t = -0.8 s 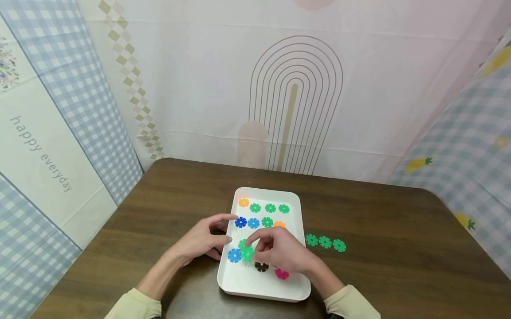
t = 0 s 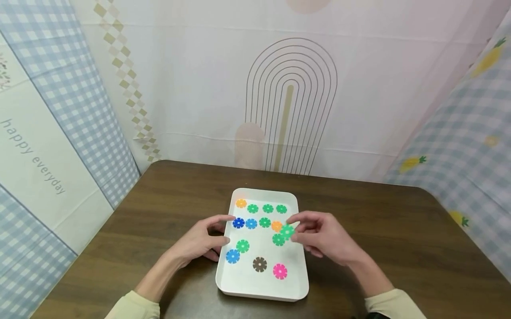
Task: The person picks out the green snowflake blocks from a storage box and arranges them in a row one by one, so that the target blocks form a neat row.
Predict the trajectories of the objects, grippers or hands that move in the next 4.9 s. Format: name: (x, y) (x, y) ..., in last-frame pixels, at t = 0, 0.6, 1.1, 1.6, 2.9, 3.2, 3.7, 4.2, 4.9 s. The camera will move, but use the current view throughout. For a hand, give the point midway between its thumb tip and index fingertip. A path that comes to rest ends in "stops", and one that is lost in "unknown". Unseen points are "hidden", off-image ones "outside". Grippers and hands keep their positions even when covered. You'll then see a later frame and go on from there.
green snowflake block: (287, 232) (354, 236) (352, 244) (349, 247) stops
right hand: (291, 232) (357, 235) (354, 242) (354, 238) (280, 242) stops

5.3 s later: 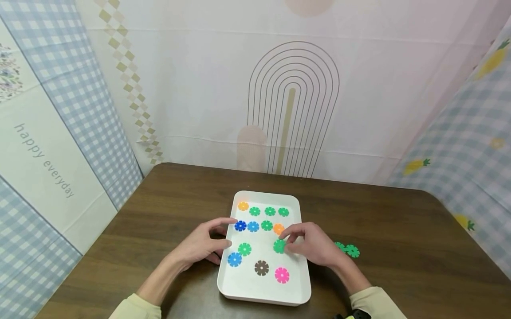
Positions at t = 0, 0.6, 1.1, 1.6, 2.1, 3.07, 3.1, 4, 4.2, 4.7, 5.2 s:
green snowflake block: (280, 246) (281, 241) (294, 236) (336, 229) (362, 239) (370, 251) (370, 251) (366, 253) stops
right hand: (284, 244) (286, 240) (299, 233) (340, 229) (367, 238) (373, 249) (373, 249) (357, 230) (337, 224) (288, 229) (262, 239)

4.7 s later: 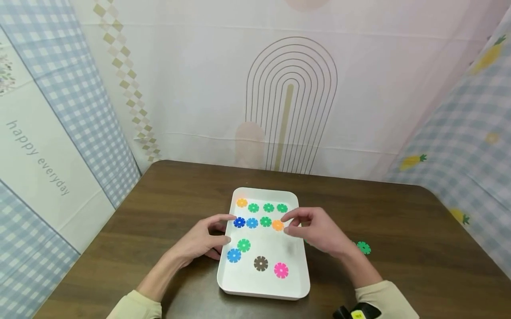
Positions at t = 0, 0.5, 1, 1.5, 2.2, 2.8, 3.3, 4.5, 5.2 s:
green snowflake block: (244, 245) (244, 245) (244, 245) (243, 245) (245, 246) (244, 245) (244, 245) (248, 234) (277, 232)
right hand: (286, 226) (260, 235) (251, 240) (247, 245) (247, 246) (246, 245) (246, 244) (253, 233) (282, 231)

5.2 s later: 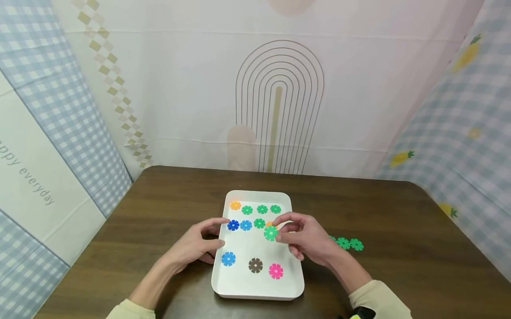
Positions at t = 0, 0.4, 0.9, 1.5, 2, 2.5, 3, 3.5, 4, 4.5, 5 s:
green snowflake block: (271, 233) (302, 231) (348, 229) (370, 238) (371, 243) stops
right hand: (276, 232) (306, 230) (353, 229) (374, 236) (374, 242) (375, 242) (367, 223) (331, 207) (284, 211) (267, 216) (263, 220)

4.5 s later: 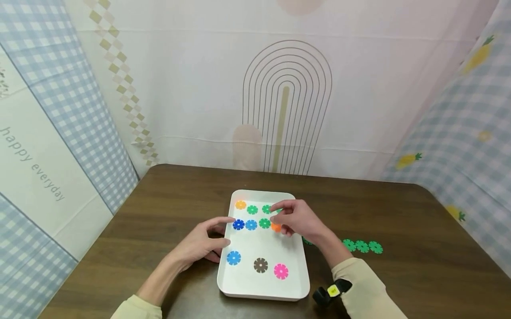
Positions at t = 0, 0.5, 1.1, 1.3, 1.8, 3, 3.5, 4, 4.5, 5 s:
green snowflake block: (264, 223) (264, 223) (264, 223) (264, 224) (264, 225) (263, 231) (263, 222) (269, 219) (304, 217) (361, 226)
right hand: (272, 216) (268, 220) (266, 222) (267, 223) (264, 224) (264, 231) (264, 222) (272, 219) (306, 218) (363, 227)

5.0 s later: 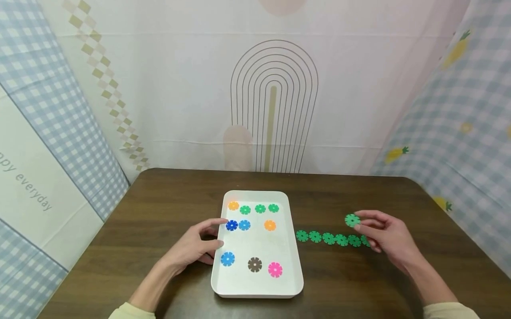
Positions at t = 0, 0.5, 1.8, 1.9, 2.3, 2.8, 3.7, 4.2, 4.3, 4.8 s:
green snowflake block: (352, 221) (382, 238) stops
right hand: (354, 221) (382, 237) (357, 209) (342, 205) (299, 205) (285, 205) (276, 207) (275, 207) (275, 209) (275, 212)

